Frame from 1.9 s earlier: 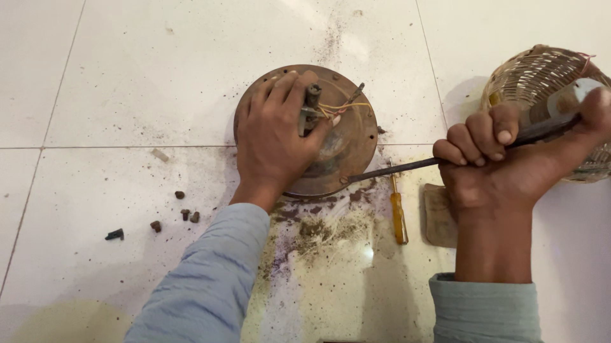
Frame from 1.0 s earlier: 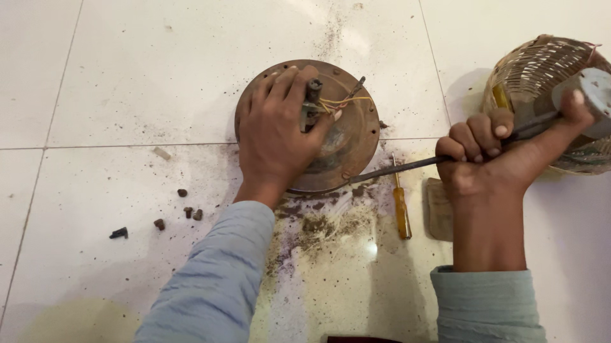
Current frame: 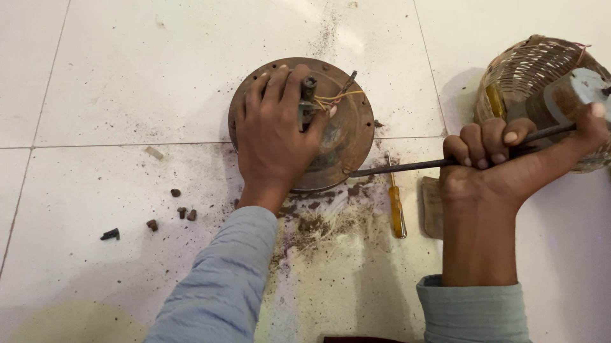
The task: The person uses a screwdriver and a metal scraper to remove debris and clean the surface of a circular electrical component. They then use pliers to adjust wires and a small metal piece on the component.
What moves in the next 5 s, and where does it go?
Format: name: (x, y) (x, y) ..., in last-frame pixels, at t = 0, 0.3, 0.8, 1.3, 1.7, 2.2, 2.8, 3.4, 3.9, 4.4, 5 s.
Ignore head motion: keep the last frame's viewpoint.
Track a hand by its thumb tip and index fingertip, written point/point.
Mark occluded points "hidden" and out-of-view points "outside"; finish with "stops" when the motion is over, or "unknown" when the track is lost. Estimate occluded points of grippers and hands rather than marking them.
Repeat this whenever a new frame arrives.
dark metal rod with loop handle: (470, 157) (470, 155) (472, 154) (470, 143) (478, 141) (477, 138) (470, 142) (467, 143) (478, 138) (448, 142) (473, 142)
left hand: (324, 111)/(301, 70) (325, 110)/(302, 68) (325, 109)/(303, 68) (327, 109)/(305, 66) (332, 108)/(310, 66) (333, 107)/(309, 64) (329, 107)/(305, 63) (329, 109)/(306, 65) (332, 109)/(313, 60) (331, 122)/(327, 68) (343, 117)/(331, 62)
right hand: (603, 129)/(515, 155) (603, 127)/(516, 152) (609, 126)/(515, 153) (605, 117)/(512, 146) (599, 120)/(523, 139) (595, 118)/(522, 140) (597, 127)/(518, 144) (582, 125)/(509, 147) (596, 111)/(521, 130) (567, 114)/(487, 141) (546, 110)/(487, 132)

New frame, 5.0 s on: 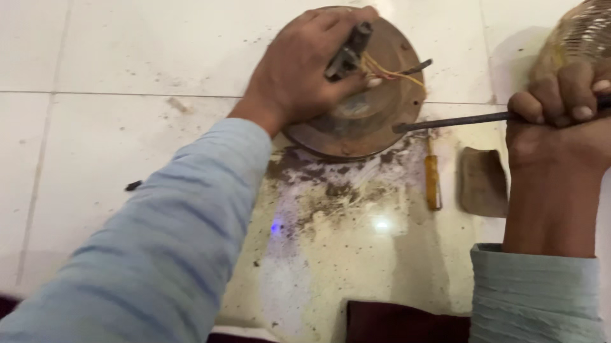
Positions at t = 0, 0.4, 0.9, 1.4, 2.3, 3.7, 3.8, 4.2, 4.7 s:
round rusty fan motor housing with wires: (344, 84) (345, 89) (341, 101) (340, 103) (340, 99) (346, 110) stops
dark metal rod with loop handle: (520, 114) (528, 86) hidden hidden (465, 146) (499, 46) (501, 54) (465, 18) (486, 34)
left hand: (377, 80)/(370, 13) (373, 87)/(368, 19) (374, 73)/(348, 56) (356, 86)/(366, 59) (369, 79)/(347, 50) (377, 102)/(340, 44) (376, 101)/(341, 45) (373, 103)/(346, 55) (369, 107)/(341, 47)
right hand: outside/(542, 103) outside/(558, 79) outside/(599, 13) outside/(538, 67) (438, 164)/(440, 164) (472, 94)/(475, 92) (476, 99)/(479, 98) (447, 94)/(450, 93) (447, 102)/(448, 100)

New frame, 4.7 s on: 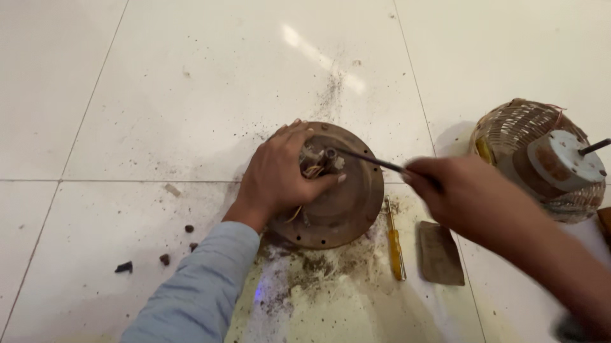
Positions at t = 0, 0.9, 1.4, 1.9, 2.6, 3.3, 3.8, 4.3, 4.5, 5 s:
round rusty fan motor housing with wires: (320, 185) (313, 183) (316, 185) (320, 183) (317, 179) (323, 179) (326, 175) stops
dark metal rod with loop handle: (402, 171) (417, 188) (389, 163) (391, 169) stops
brown piece of sandpaper: (440, 253) (440, 253) (440, 253) (440, 253) (375, 189) (355, 204) (347, 212) (341, 216) (326, 222) (368, 211)
left hand: (342, 182)/(316, 133) (335, 179)/(309, 130) (339, 182)/(312, 132) (341, 178)/(319, 117) (344, 189)/(303, 118) (337, 218)/(300, 135) stops
right hand: (404, 181)/(406, 176) (391, 180)/(398, 183) (390, 171)/(397, 174) (412, 218)/(433, 201) (370, 181)/(373, 162) (361, 187)/(361, 183) (354, 189)/(353, 179) (354, 195)/(354, 189) (352, 199)/(351, 189) (374, 199)/(371, 188)

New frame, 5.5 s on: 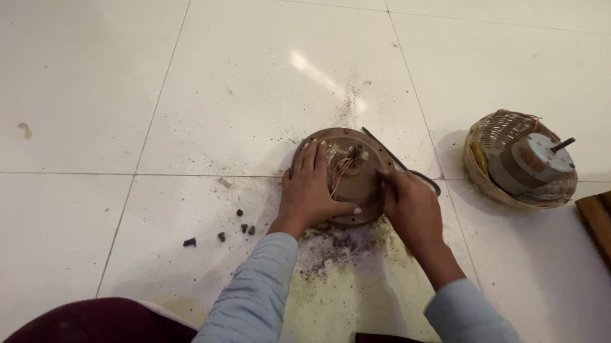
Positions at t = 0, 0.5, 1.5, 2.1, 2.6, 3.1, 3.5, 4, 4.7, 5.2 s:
brown piece of sandpaper: (383, 183) (381, 191) (368, 197) (358, 203) (356, 206) (355, 204) (394, 197) (358, 193) (349, 194) (361, 199)
right hand: (372, 193)/(371, 184) (379, 202)/(375, 194) (369, 204)/(366, 192) (361, 209)/(361, 204) (359, 215)/(354, 202) (373, 202)/(374, 197) (395, 206)/(396, 196) (364, 200)/(356, 188) (357, 208)/(349, 191) (379, 205)/(367, 186)

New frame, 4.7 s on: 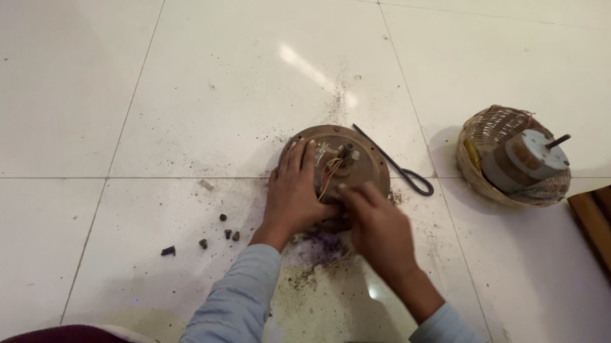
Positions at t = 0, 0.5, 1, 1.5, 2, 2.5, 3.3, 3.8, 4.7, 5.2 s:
brown piece of sandpaper: (340, 194) (351, 199) (375, 188) (347, 196) (355, 190) (351, 192) (343, 194) (387, 184) (381, 195) (383, 170)
left hand: (342, 208)/(307, 143) (349, 213)/(310, 141) (343, 216)/(308, 141) (343, 212)/(307, 142) (341, 213)/(307, 143) (350, 208)/(310, 142) (353, 209)/(314, 137) (334, 216)/(319, 136) (304, 191)/(312, 180) (319, 205)/(307, 197)
right hand: (349, 208)/(340, 191) (371, 204)/(359, 185) (373, 201)/(371, 182) (350, 202)/(346, 188) (355, 197)/(355, 185) (356, 199)/(354, 190) (366, 193)/(364, 180) (394, 189)/(397, 182) (391, 201)/(391, 188) (386, 175)/(396, 156)

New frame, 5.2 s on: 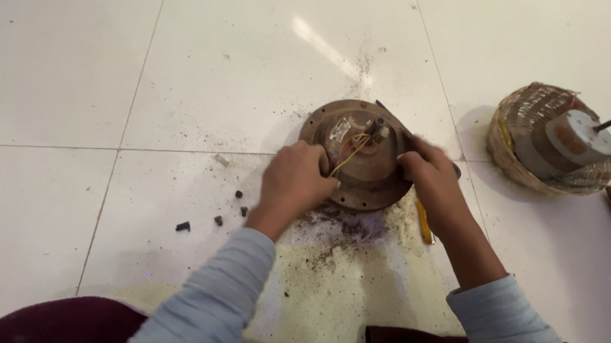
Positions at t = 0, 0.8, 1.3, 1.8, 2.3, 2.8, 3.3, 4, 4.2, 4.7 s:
brown piece of sandpaper: (407, 151) (408, 166) (416, 166) stops
left hand: (334, 186)/(322, 177) (313, 155)/(313, 151) (310, 142)/(309, 127) (315, 159)/(307, 148) (320, 157)/(325, 164) (357, 163)/(348, 189) (339, 168)/(324, 175) (321, 149)/(319, 148) stops
right hand: (407, 157)/(418, 137) (403, 186)/(421, 146) (327, 145)/(332, 141) (336, 163)/(341, 161) (334, 158)/(334, 154) (383, 135)/(373, 141) (358, 178)/(357, 166) (338, 149)/(334, 134) (333, 147)/(335, 138) (333, 145)/(338, 143)

